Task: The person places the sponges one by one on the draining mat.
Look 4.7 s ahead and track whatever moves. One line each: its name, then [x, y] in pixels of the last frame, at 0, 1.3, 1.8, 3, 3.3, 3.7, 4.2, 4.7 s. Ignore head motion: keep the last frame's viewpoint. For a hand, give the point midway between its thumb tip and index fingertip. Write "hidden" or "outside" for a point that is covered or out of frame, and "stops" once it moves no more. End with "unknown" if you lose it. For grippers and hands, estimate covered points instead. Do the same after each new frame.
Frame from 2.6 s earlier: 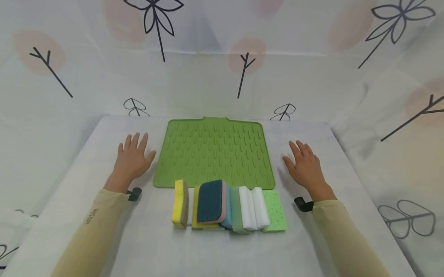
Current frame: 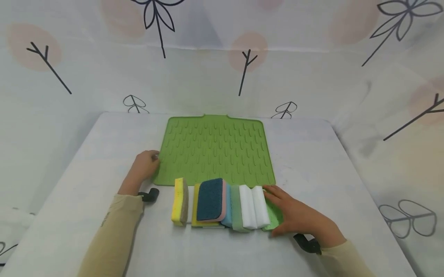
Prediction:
light green speckled sponge: [274, 211] [286, 198] [280, 181] [243, 147] [238, 145] [233, 142] [220, 134] [207, 132]
right hand: [271, 213] [288, 200] [279, 182] [245, 147] [240, 144] [234, 141] [222, 134] [208, 131]

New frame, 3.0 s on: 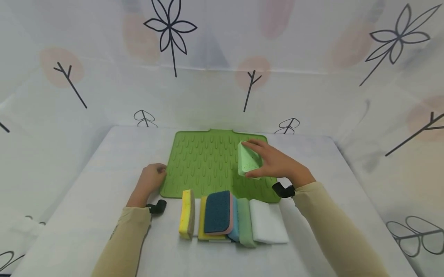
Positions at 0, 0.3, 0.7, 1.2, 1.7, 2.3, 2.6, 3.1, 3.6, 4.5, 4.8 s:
light green speckled sponge: [248, 159] [243, 156] [238, 154] [226, 147] [213, 144] [204, 141] hidden hidden hidden [181, 145] [181, 145]
right hand: [250, 159] [245, 156] [239, 153] [228, 146] [215, 143] [206, 140] unknown

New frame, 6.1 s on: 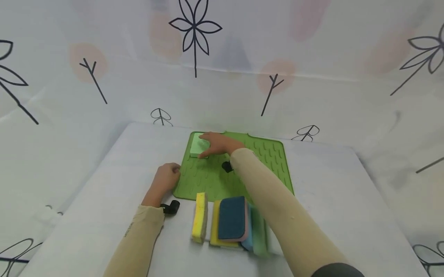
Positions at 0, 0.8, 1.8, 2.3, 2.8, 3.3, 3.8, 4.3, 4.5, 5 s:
white rectangular sponge: [273, 242] [273, 242] [273, 242] [273, 242] [273, 242] [273, 242] [273, 242] [273, 242] [286, 237] [287, 237]
right hand: [204, 147] [215, 159] [245, 180] [266, 190] [276, 201] [281, 215] [283, 223] [282, 233] stops

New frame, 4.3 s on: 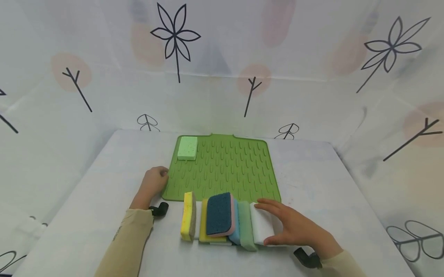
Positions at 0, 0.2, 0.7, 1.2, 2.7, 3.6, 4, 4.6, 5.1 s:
white rectangular sponge: [262, 224] [263, 224] [264, 223] [260, 214] [234, 178] [217, 168] [209, 165] [195, 162] [189, 161]
right hand: [265, 225] [265, 227] [266, 226] [263, 216] [239, 179] [221, 169] [212, 166] [198, 162] [190, 160]

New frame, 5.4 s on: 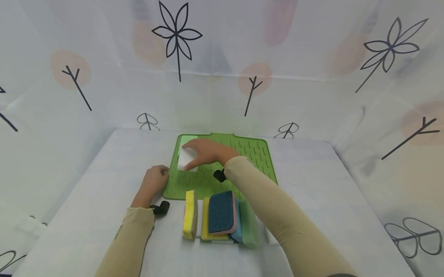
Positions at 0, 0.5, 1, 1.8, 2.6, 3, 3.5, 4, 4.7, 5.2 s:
white rectangular sponge: [187, 158] [184, 165] [183, 169] stops
right hand: [189, 158] [186, 165] [185, 169] [183, 172] [182, 167] [183, 164] [188, 163] [203, 165] [234, 175] [253, 185]

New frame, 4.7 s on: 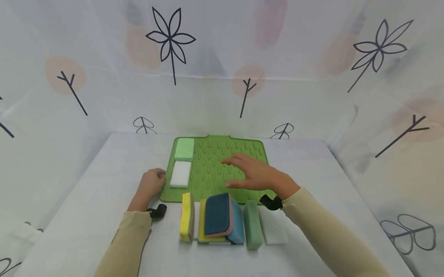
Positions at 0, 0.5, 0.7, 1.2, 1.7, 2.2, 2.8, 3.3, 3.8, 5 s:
white rectangular sponge: [274, 226] [274, 226] [274, 226] [274, 226] [274, 226] [274, 223] [274, 223] [277, 218] [279, 206] [264, 180]
right hand: [229, 175] [247, 185] [253, 189] [263, 199] [267, 211] [269, 225] [270, 226] [274, 221] [276, 209] [259, 183]

